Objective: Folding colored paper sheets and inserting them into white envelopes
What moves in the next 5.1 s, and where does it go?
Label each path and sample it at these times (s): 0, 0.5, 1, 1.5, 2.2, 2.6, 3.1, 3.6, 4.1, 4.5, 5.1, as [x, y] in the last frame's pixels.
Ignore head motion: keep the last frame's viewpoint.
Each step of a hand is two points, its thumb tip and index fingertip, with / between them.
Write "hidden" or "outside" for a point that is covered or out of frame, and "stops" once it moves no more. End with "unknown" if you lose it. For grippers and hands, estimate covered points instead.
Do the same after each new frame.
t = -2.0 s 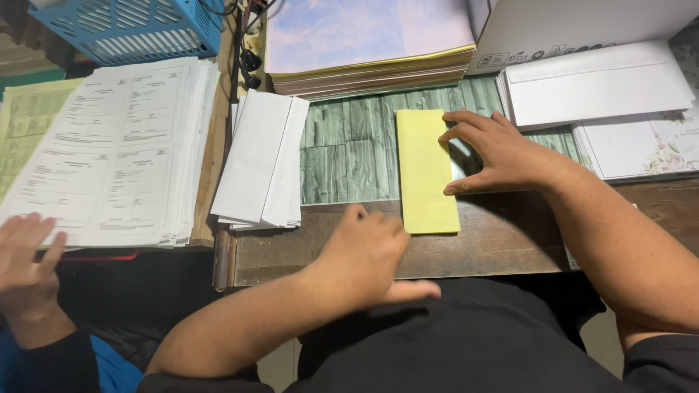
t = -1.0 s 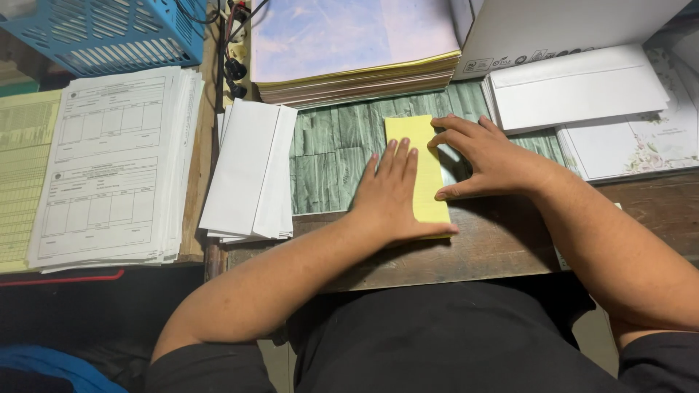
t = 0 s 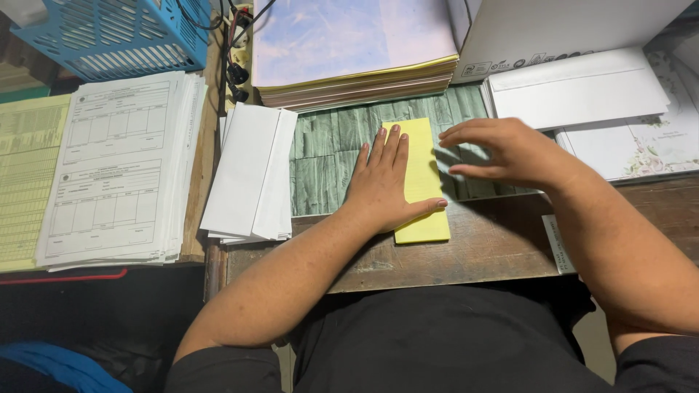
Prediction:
folded yellow paper sheet: [418, 179] [418, 179] [418, 179] [418, 179] [418, 179] [418, 179] [418, 179] [434, 178] [448, 157] [453, 162] [482, 103]
white envelope: [576, 90] [575, 84] [445, 122] [407, 125] [411, 138] [404, 135] [406, 143] [397, 142] stops
left hand: [445, 207]/[406, 140] [448, 201]/[413, 136] [413, 145]/[424, 157] [420, 163]/[415, 136] [399, 128]/[369, 102] [370, 130]/[355, 88] [414, 169]/[361, 91] [385, 148]/[362, 92] [379, 134]/[353, 90] [379, 135]/[350, 91] [381, 135]/[344, 90]
right hand: [452, 173]/[445, 149] [546, 142]/[532, 118] [469, 143]/[478, 136] [434, 132]/[423, 126] [430, 127]/[424, 109] [418, 138]/[415, 124] [409, 152]/[409, 146] [441, 164]/[416, 162] [439, 184]/[422, 156] [438, 185]/[432, 173] [579, 55]/[448, 62]

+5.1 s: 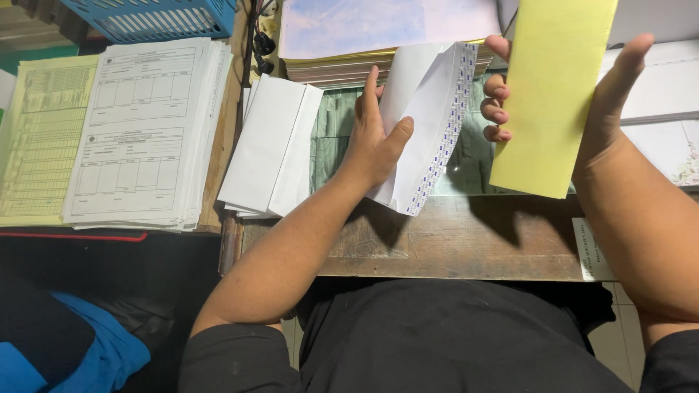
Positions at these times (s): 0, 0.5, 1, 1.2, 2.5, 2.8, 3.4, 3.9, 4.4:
folded yellow paper sheet: [552, 93] [515, 107] [473, 121] [471, 125] [481, 131] [480, 132] [482, 131] [482, 134] [476, 138]
white envelope: [421, 127] [419, 124] [402, 116] [408, 117] [405, 114] [404, 114] [406, 114] [409, 116] [410, 119]
left hand: [408, 121]/[372, 69] [418, 127]/[364, 69] [425, 126]/[355, 67] [431, 131]/[358, 64] [440, 145]/[362, 68] [442, 146]/[364, 71] [445, 142]/[360, 69] [446, 144]/[363, 67] [448, 150]/[368, 68]
right hand: [650, 45]/[492, 45] [516, 101]/[497, 69] [466, 133]/[458, 114] [462, 135]/[452, 122] [461, 112]/[451, 107] [461, 112]/[453, 109] [472, 112]/[464, 108] [480, 102]/[466, 90] [476, 110]/[465, 98]

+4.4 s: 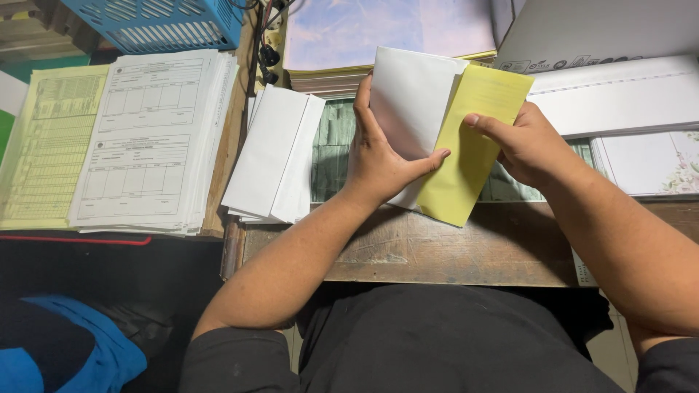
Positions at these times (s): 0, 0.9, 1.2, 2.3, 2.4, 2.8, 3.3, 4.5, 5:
folded yellow paper sheet: [471, 144] [477, 185] [470, 178] [468, 162] [473, 151] [472, 146] [479, 144] [471, 143] [471, 144]
white envelope: [408, 127] [420, 209] [413, 197] [404, 174] [407, 158] [412, 135] stops
left hand: [445, 157]/[368, 78] [427, 141]/[410, 105] [429, 150]/[416, 122] [421, 128]/[369, 82] [421, 126]/[360, 82] [432, 141]/[377, 85] [436, 152]/[372, 77] [435, 149]/[368, 74] [435, 146]/[362, 73]
right hand: [472, 119]/[462, 108] [461, 157]/[450, 156] [460, 152]/[446, 146] [462, 137]/[458, 130] [469, 127]/[467, 124] [474, 120]/[463, 114] [487, 112]/[473, 98] [471, 117]/[471, 97] [470, 119]/[472, 97]

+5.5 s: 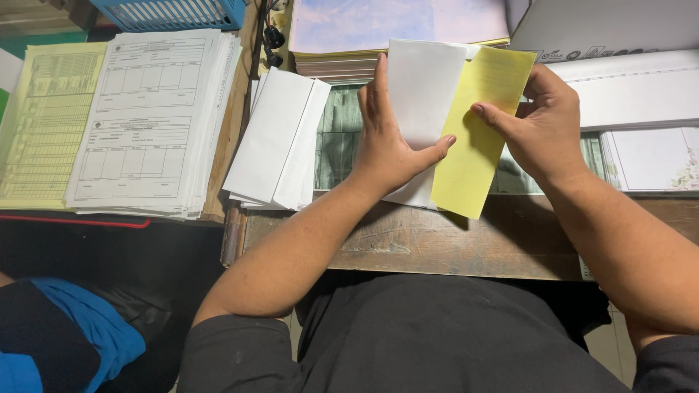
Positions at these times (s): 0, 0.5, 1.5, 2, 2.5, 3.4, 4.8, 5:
folded yellow paper sheet: [479, 131] [462, 119] [466, 134] hidden hidden hidden hidden hidden
white envelope: [419, 121] [404, 118] [431, 131] [444, 138] [440, 130] [426, 127] [273, 130] [270, 126]
left hand: [452, 144]/[379, 57] [439, 130]/[358, 59] [416, 109]/[391, 66] [432, 126]/[415, 72] [450, 130]/[421, 84] [425, 123]/[389, 78] [346, 154]/[300, 71] [389, 130]/[403, 72]
right hand: [475, 105]/[495, 77] [485, 118]/[480, 119] [469, 139]/[460, 147] [466, 134]/[449, 147] [458, 122]/[457, 135] [479, 104]/[464, 119] [450, 137]/[435, 138] [450, 139]/[435, 138]

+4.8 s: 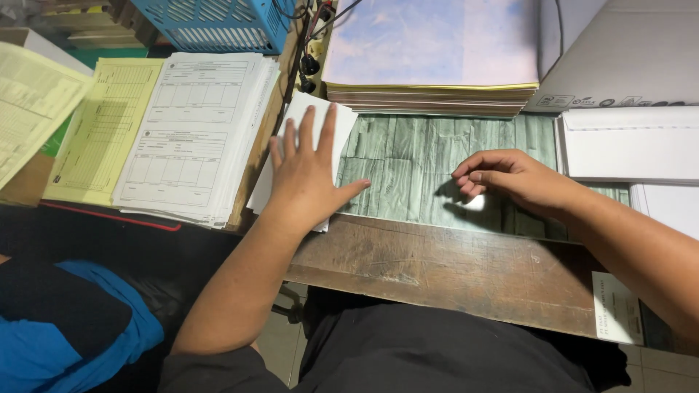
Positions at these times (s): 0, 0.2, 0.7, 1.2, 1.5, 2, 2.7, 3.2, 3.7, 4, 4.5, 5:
pink sheet with blue mottling: [434, 35] [434, 35] [433, 35] [431, 46] [437, 44] [450, 116] [442, 189] [423, 182] stops
left hand: [366, 184]/[331, 104] [411, 164]/[429, 111] [415, 96]/[431, 72] [406, 84]/[417, 97] [408, 78]/[417, 94] [450, 161]/[444, 173] [446, 236]/[453, 217] [443, 217]/[447, 182] [431, 199]/[441, 158] [448, 220]/[447, 163] stops
right hand: [471, 175]/[456, 174] [471, 177]/[456, 174] [477, 178]/[462, 176] [480, 172]/[466, 171] [485, 170]/[470, 167] [628, 76]/[543, 94] [551, 128]/[531, 134] [500, 195]/[477, 169] [484, 204]/[468, 188] [474, 205]/[465, 187] [473, 209]/[471, 159] [467, 223]/[467, 155]

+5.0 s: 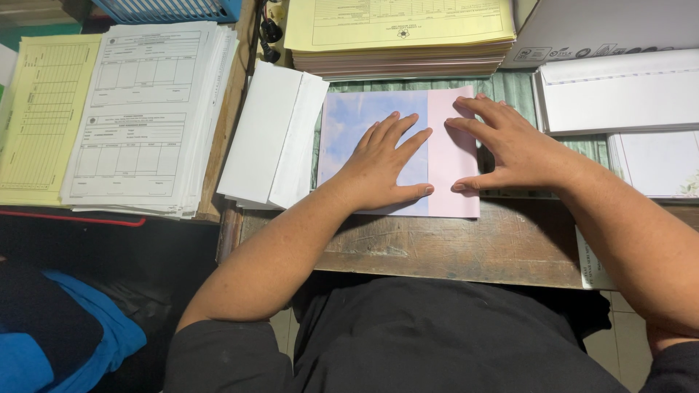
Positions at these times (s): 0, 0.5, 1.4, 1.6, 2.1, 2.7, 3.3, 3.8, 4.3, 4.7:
left hand: [432, 190]/[428, 134] [431, 191]/[426, 134] [435, 199]/[427, 132] [435, 199]/[427, 131] [434, 200]/[426, 131] [434, 200]/[426, 130] [433, 202]/[426, 130] [432, 201]/[425, 132] [434, 198]/[426, 130] [437, 179]/[423, 106]
right hand: [451, 193]/[446, 122] [450, 192]/[446, 123] [448, 195]/[445, 123] [448, 195]/[446, 123] [449, 195]/[451, 116] [450, 197]/[452, 108] [464, 241]/[452, 151] [460, 196]/[464, 129] [445, 138]/[480, 60] [465, 149]/[482, 87]

